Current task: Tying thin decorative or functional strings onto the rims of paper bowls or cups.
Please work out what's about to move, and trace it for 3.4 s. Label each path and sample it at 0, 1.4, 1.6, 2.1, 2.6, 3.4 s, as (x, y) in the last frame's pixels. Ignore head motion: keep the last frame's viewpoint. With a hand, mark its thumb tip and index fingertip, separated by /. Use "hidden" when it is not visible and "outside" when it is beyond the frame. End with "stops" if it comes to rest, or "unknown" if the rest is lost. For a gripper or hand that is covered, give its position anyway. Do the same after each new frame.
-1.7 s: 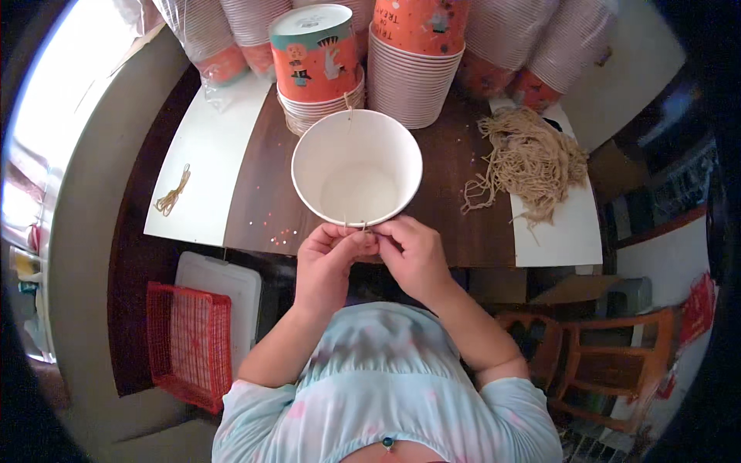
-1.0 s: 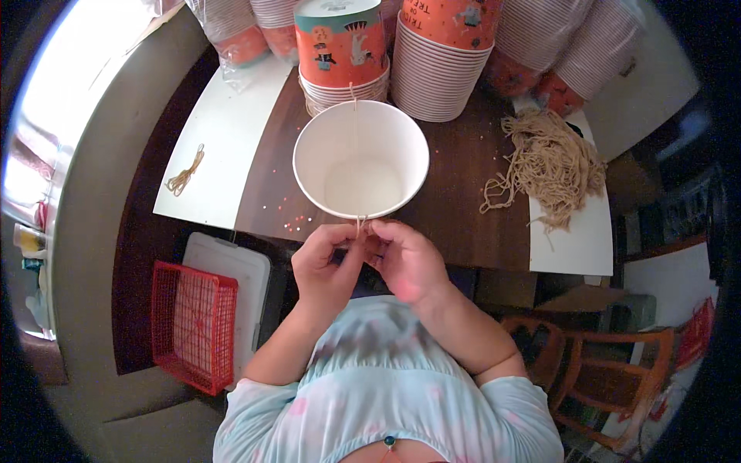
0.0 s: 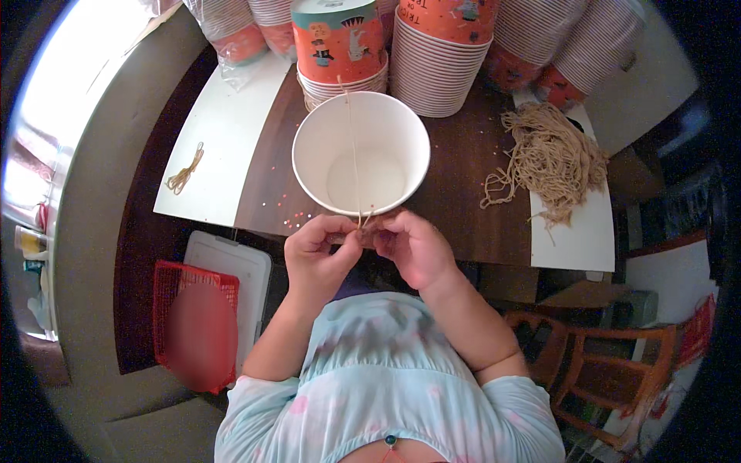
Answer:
orange Halloween paper bucket: (360, 155) (357, 153) (355, 152) (347, 154) stops
piece of tan twine: (358, 191) (355, 188) (352, 188) (344, 211) (343, 207) (336, 189)
left hand: (356, 231)/(353, 227) (356, 229)/(353, 219) (353, 230)/(348, 222) (339, 225)/(339, 222) (340, 224)/(343, 218) (334, 217)/(339, 218)

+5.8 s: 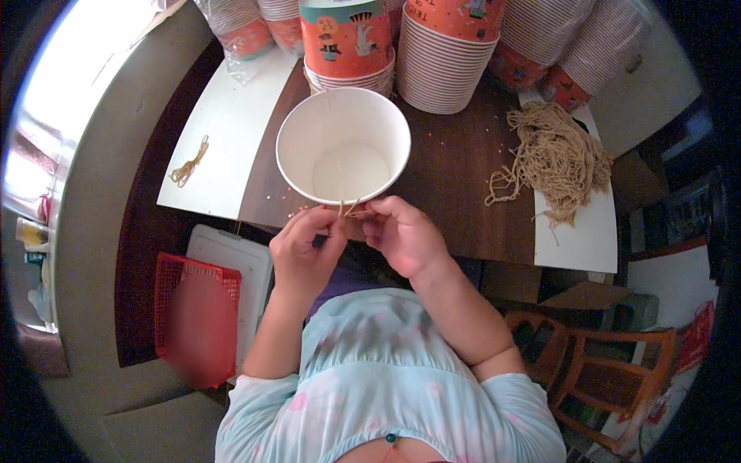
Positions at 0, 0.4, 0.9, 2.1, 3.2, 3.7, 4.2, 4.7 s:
orange Halloween paper bucket: (343, 148) (335, 149) (330, 150) (330, 156) (341, 14) (346, 25) stops
orange Halloween paper bucket: (455, 19) (455, 19) (455, 19) (455, 19) (455, 19) outside outside (541, 19)
piece of tan twine: (344, 205) (343, 207) (343, 211) (262, 171) hidden hidden hidden hidden
left hand: (339, 223)/(335, 217) (343, 224)/(337, 221) (335, 223)/(339, 218) (273, 187)/(279, 188) (334, 100)/(329, 93) (361, 129)/(361, 121) (471, 29)/outside (458, 81)/(423, 18)
right hand: (375, 202)/(360, 201) (376, 193)/(363, 199) (378, 197)/(388, 181) (396, 144)/(405, 109) outside outside outside (621, 87)/(604, 70)

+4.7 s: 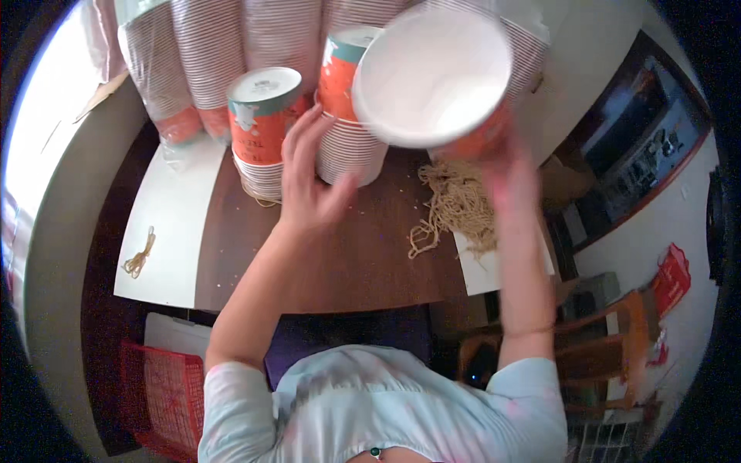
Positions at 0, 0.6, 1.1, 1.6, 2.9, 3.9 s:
orange Halloween paper bucket: (438, 81) (337, 244) (344, 241) stops
piece of tan twine: hidden (424, 234) (435, 197) (481, 158) (381, 285) (377, 320)
left hand: (364, 167)/(331, 115) (330, 302)/(328, 290) (363, 241)/(361, 230) (405, 204)/(400, 198) (396, 268)/(389, 293) (363, 311)/(359, 309)
right hand: (516, 124)/(500, 111) (435, 225)/(433, 223) (446, 187)/(445, 183) (535, 131)/(534, 130) (434, 247)/(429, 179) (384, 285)/(376, 261)

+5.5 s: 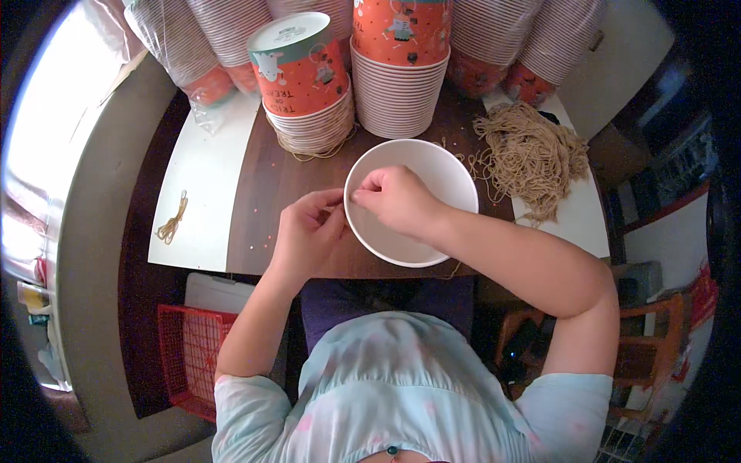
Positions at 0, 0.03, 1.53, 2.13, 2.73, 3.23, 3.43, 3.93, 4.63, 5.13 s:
orange Halloween paper bucket: (411, 203) (411, 202) (374, 189) (369, 190) (354, 198) (319, 198) (319, 198) (319, 197) (317, 199) (294, 207)
piece of tan twine: (351, 197) (351, 197) (378, 258) (372, 260) (362, 269) (344, 260) (343, 260) (336, 258) (342, 262) (331, 263)
left hand: (344, 207)/(348, 197) (345, 207)/(348, 198) (368, 265)/(378, 263) (371, 277)/(366, 264) (368, 272)/(360, 266) (337, 265)/(343, 267) (334, 266)/(341, 268) (330, 268)/(336, 269) (339, 266)/(337, 266) (329, 267)/(333, 269)
right hand: (355, 194)/(361, 202) (354, 195)/(361, 203) (388, 287)/(390, 278) (380, 271)/(383, 267) (381, 265)/(380, 261) (357, 264)/(341, 257) (356, 261)/(343, 254) (353, 267)/(350, 263) (364, 272)/(358, 266) (345, 268)/(335, 262)

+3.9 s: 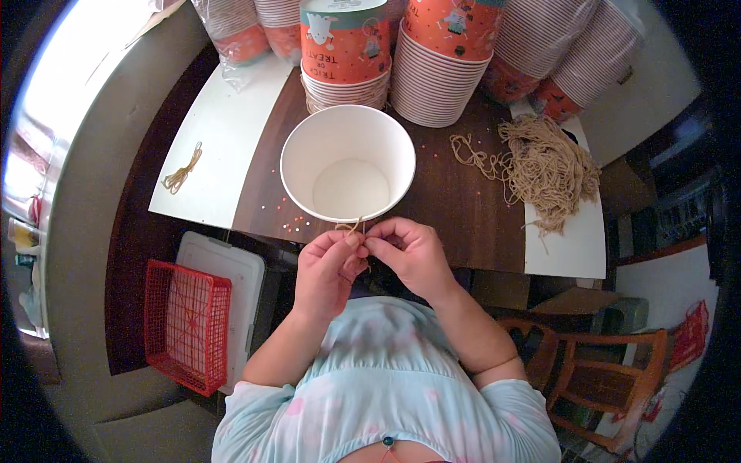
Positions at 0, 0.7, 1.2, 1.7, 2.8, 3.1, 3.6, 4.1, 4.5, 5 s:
orange Halloween paper bucket: (347, 164) (347, 166) (321, 170) (316, 170) (330, 167) (328, 167) (329, 156) (365, 161) (347, 168) (413, 170)
piece of tan twine: (354, 228) (361, 233) (348, 232) (347, 229) (355, 228) (350, 231) (349, 229) (349, 220) (372, 272) (349, 236)
left hand: (348, 237)/(353, 238) (356, 237)/(353, 237) (345, 236)/(350, 239) (338, 235)/(340, 235) (347, 239)/(345, 231) (340, 239)/(340, 234) (342, 237)/(347, 238) (345, 254)/(349, 259) (368, 325)/(372, 326) (247, 261)/(248, 269)
right hand: (369, 241)/(366, 236) (383, 245)/(380, 237) (362, 239)/(353, 232) (359, 223)/(350, 224) (369, 216)/(359, 218) (370, 214)/(373, 211) (375, 208)/(384, 196) (363, 244)/(356, 229) (370, 232)/(366, 226) (471, 214)/(464, 208)

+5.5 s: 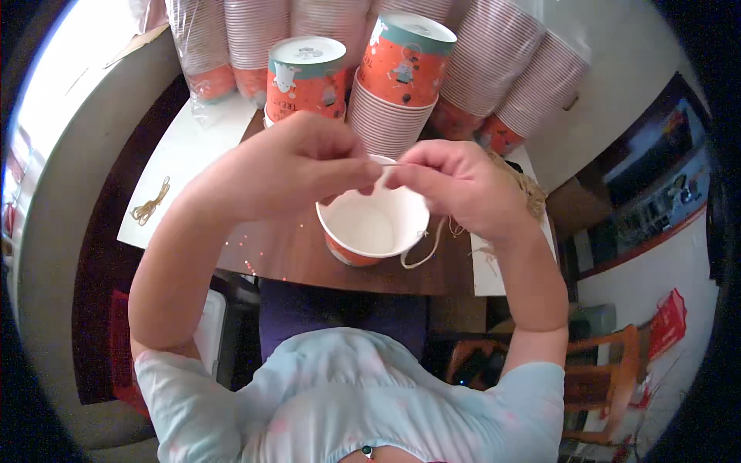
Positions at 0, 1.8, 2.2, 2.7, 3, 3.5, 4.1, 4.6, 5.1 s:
orange Halloween paper bucket: (373, 214) (370, 239) (361, 248) (363, 255) (369, 258) (368, 261) (387, 244) (392, 252) (366, 271)
piece of tan twine: (428, 252) (393, 303) (373, 313) (379, 322) (393, 322) (401, 322) (381, 213) (398, 266) (415, 318)
left hand: (373, 174)/(358, 192) (312, 215)/(332, 193) (332, 199)/(329, 197) (341, 206)/(340, 199) (341, 209)/(343, 207) (349, 211)/(335, 215) (332, 231)/(336, 225) (335, 227)/(332, 225) (331, 219)/(323, 218)
right hand: (400, 179)/(388, 187) (417, 203)/(422, 205) (408, 213)/(412, 214) (409, 217)/(414, 217) (410, 214)/(415, 214) (403, 216)/(408, 216) (372, 216)/(374, 212) (375, 202)/(379, 198) (383, 220)/(383, 216)

